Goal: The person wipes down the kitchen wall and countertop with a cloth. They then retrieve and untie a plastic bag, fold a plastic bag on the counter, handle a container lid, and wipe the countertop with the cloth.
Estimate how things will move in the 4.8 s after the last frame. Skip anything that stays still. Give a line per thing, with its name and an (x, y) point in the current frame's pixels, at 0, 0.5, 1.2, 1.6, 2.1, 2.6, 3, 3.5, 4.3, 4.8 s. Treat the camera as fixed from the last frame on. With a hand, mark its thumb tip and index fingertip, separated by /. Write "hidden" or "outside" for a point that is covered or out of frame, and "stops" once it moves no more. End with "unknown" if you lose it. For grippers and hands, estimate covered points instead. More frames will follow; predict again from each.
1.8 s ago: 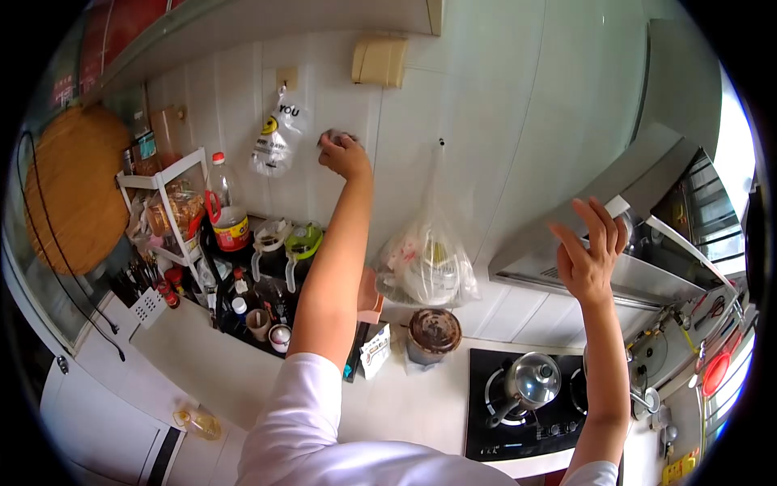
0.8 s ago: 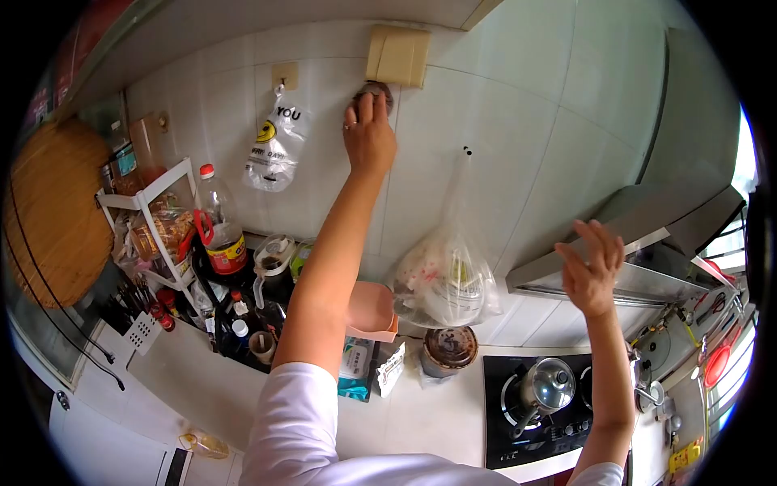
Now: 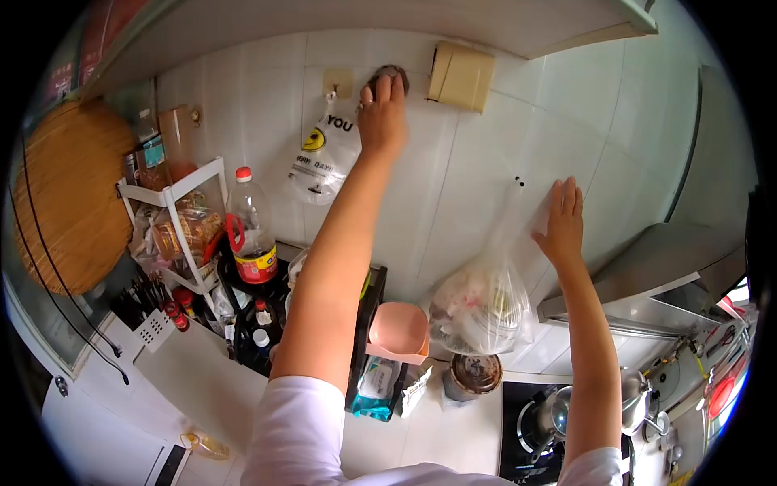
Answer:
gray-brown cleaning cloth: (387, 80) (365, 52) (350, 49) (390, 62) (475, 47) (451, 39) (458, 42) (468, 51) (473, 85) (437, 46)
left hand: (394, 107)/(397, 79) (378, 77)/(372, 48) (360, 74)/(355, 46) (391, 79)/(391, 52) (485, 67)/(488, 56) (466, 59)/(461, 43) (471, 65)/(470, 43) (483, 76)/(490, 57) (491, 109)/(489, 96) (443, 61)/(438, 34)

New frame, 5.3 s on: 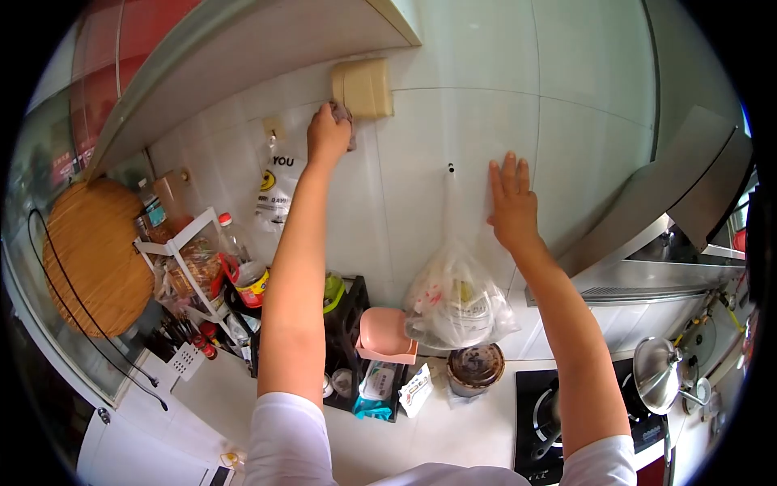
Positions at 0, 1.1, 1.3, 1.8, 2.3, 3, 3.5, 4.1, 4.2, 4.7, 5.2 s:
gray-brown cleaning cloth: (342, 122) (412, 67) (411, 83) (399, 144) (469, 98) (440, 35) (440, 40) (434, 0) (433, 0) (446, 42) (515, 63)
left hand: (341, 120)/(336, 107) (425, 79)/(414, 56) (424, 100)/(412, 75) (406, 163)/(411, 137) (475, 121)/(487, 97) (450, 54)/(446, 31) (447, 62)/(444, 39) (451, 27)/outside (452, 22)/outside (464, 68)/(456, 37) (522, 87)/(543, 64)
right hand: (492, 217)/(494, 163) (494, 218)/(496, 163) (493, 215)/(494, 164) (495, 214)/(496, 164) (493, 216)/(494, 164) (497, 208)/(495, 164) (504, 202)/(496, 165) stops

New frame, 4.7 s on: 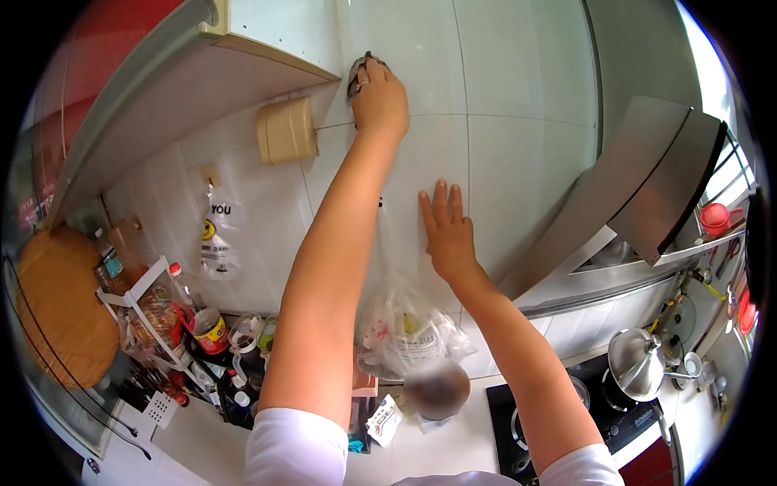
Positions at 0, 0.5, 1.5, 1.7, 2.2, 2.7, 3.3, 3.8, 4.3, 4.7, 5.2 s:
gray-brown cleaning cloth: (365, 72) (438, 84) (400, 124) (345, 161) (297, 183) (329, 275) (331, 263) (324, 319) (392, 453) (400, 443) (412, 439)
left hand: (385, 96)/(376, 65) (448, 107)/(469, 80) (395, 151)/(420, 131) (349, 184)/(366, 160) (308, 203)/(314, 174) (338, 294)/(342, 269) (338, 286)/(349, 260) (325, 324)/(323, 302) (412, 471)/(410, 453) (421, 463)/(421, 445) (414, 459)/(422, 446)
right hand: (442, 229)/(424, 195) (441, 228)/(426, 195) (438, 230)/(425, 195) (439, 230)/(424, 194) (436, 242)/(423, 194) (433, 241)/(421, 196) (430, 244)/(418, 199) (430, 268)/(425, 226) (443, 476)/(436, 463) outside/(450, 476) outside/(451, 478)

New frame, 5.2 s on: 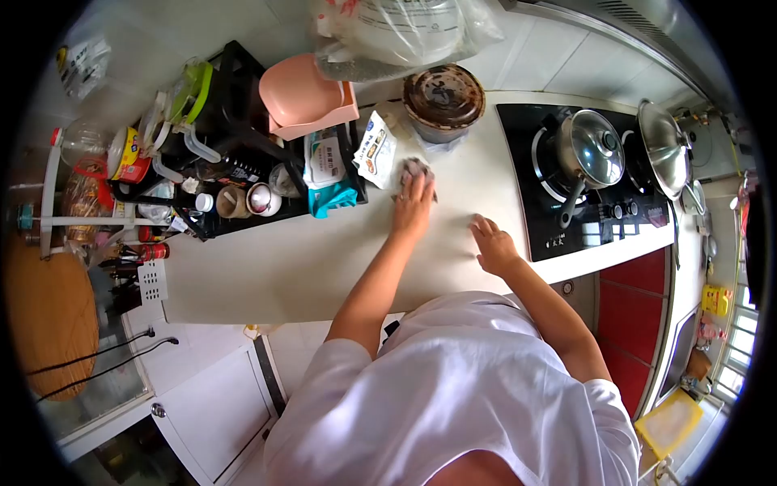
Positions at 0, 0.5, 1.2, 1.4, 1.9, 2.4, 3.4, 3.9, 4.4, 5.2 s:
gray-brown cleaning cloth: (416, 175) (410, 165) (413, 204) (408, 195) (392, 181) (387, 177) (387, 177) (387, 177) (387, 177) (376, 117)
white printed pouch: (375, 151) (375, 151) (373, 150) (382, 159) (332, 233) (282, 243) stops
small clear jar with pale contents: (390, 119) (390, 119) (390, 119) (390, 119) (390, 119) (390, 119) (395, 145) (480, 175) stops
left hand: (424, 202)/(431, 182) (428, 188)/(426, 168) (403, 193)/(386, 165) (401, 207)/(381, 181) (354, 276)/(334, 254) (306, 275)/(290, 263) (301, 270)/(291, 262) (305, 271)/(292, 264) (404, 231)/(394, 209) (393, 123)/(379, 108)
right hand: (481, 254)/(473, 227) (484, 257)/(474, 231) (437, 228)/(426, 217) (423, 240)/(407, 219) (410, 199)/(390, 182) (382, 156)/(367, 142) (398, 164)/(383, 136) (479, 187)/(476, 155) (472, 229)/(461, 209) (472, 256)/(485, 207)

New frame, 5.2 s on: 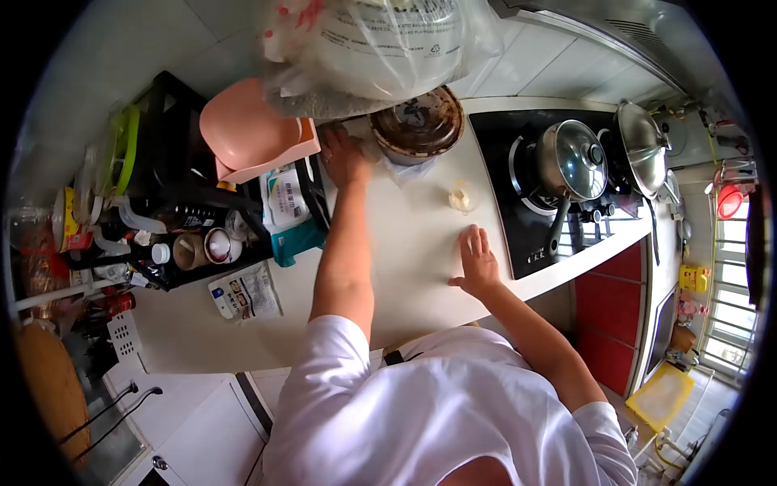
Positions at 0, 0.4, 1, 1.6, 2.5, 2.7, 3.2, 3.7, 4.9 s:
gray-brown cleaning cloth: (336, 136) (359, 144) (353, 150) (350, 204) (358, 141) (364, 167) (374, 207) (384, 250) (421, 227)
small clear jar with pale contents: (461, 197) (461, 197) (461, 197) (461, 197) (461, 197) (461, 197) (458, 194) (442, 230) (437, 231)
left hand: (356, 143)/(340, 126) (376, 156)/(373, 138) (370, 163)/(366, 143) (367, 217)/(351, 198) (373, 160)/(369, 135) (375, 190)/(373, 165) unknown
right hand: (453, 282)/(465, 231) (453, 283)/(464, 233) (453, 282)/(464, 232) (452, 284)/(464, 233) (454, 280)/(465, 234) (459, 259)/(476, 225) (449, 212)/(466, 172) (439, 246)/(442, 210) (436, 240)/(437, 210)

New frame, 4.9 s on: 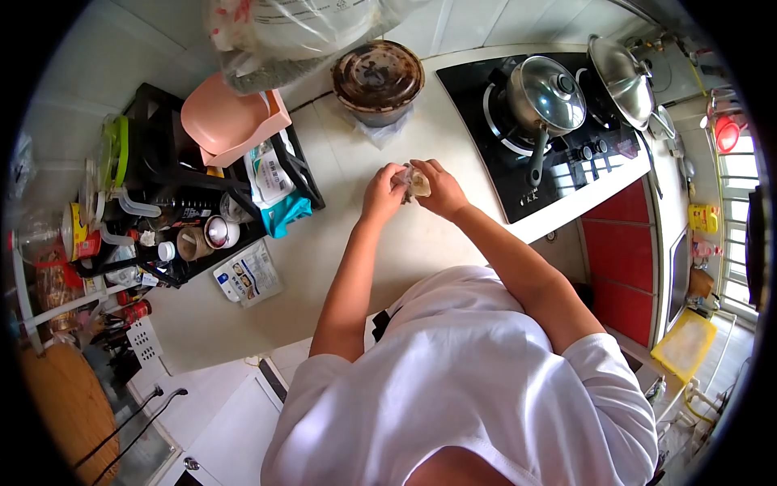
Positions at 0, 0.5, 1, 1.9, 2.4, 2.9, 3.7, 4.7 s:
gray-brown cleaning cloth: (403, 182) (408, 171) (404, 178) (397, 174) (396, 184) (413, 180) (399, 209) (402, 216)
left hand: (402, 184)/(402, 170) (409, 167)/(411, 164) (403, 174)/(403, 173) (397, 170)/(398, 171) (393, 181)/(396, 182) (409, 182)/(414, 171) (397, 216)/(400, 216) (401, 224)/(403, 213)
right hand: (418, 192)/(413, 162) (419, 196)/(417, 158) (420, 200)/(415, 161) (416, 212)/(439, 158) (413, 213)/(439, 157) (413, 209)/(430, 159) (418, 212)/(425, 157) (418, 216)/(409, 159)

